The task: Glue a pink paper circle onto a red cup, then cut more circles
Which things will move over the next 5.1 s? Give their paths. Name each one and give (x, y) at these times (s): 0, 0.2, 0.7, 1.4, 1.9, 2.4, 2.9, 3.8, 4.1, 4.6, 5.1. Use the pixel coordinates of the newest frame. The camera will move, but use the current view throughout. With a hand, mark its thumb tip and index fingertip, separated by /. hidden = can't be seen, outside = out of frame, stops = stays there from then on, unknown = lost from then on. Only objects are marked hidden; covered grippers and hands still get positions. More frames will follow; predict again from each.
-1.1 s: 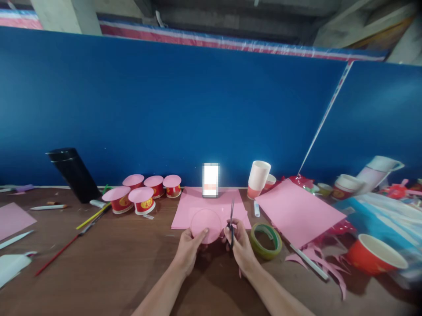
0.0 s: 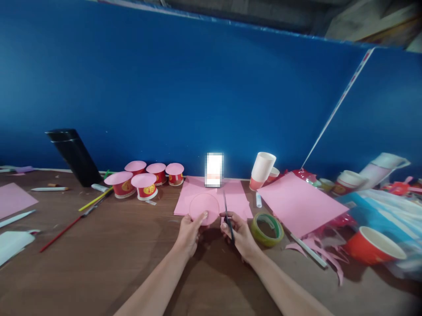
right hand: (222, 224)/(221, 216) (220, 227)/(219, 218) (217, 231)/(217, 219) stops

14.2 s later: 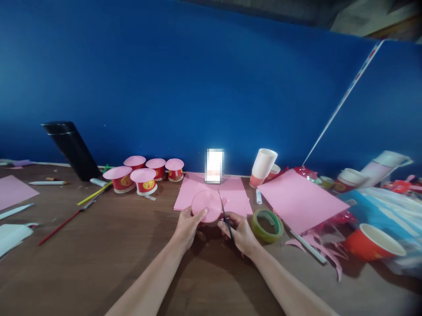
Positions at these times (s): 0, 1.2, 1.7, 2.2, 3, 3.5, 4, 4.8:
left hand: (208, 209)/(207, 210) (208, 209)/(207, 204) (208, 208)/(207, 204) (209, 210)/(207, 207) (208, 209)/(206, 202) (207, 208)/(205, 201) (208, 209)/(207, 207) (208, 209)/(206, 202)

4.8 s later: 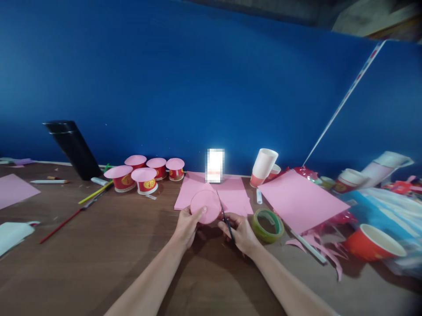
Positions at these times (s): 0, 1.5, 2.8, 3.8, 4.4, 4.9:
right hand: (218, 226)/(217, 221) (218, 227)/(216, 219) (217, 227)/(217, 220) (221, 222)/(221, 216) (225, 218)/(234, 219) (224, 218)/(233, 217)

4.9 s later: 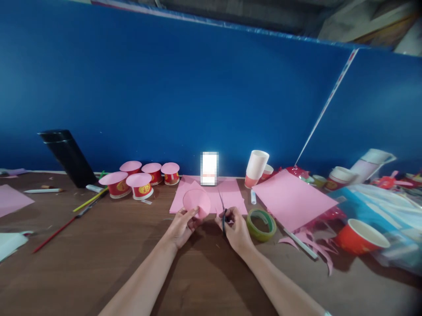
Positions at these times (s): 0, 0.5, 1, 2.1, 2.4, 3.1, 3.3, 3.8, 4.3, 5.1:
black-handled scissors: (224, 215) (224, 215) (218, 217) (220, 213) (232, 204) (219, 213) stops
right hand: (218, 219)/(226, 217) (217, 219)/(226, 214) (214, 223)/(221, 222) (219, 218)/(220, 208) (230, 211)/(233, 199) (216, 218)/(217, 212) (216, 218)/(217, 214) (216, 218)/(217, 211) (214, 219)/(216, 209) (214, 221)/(214, 210)

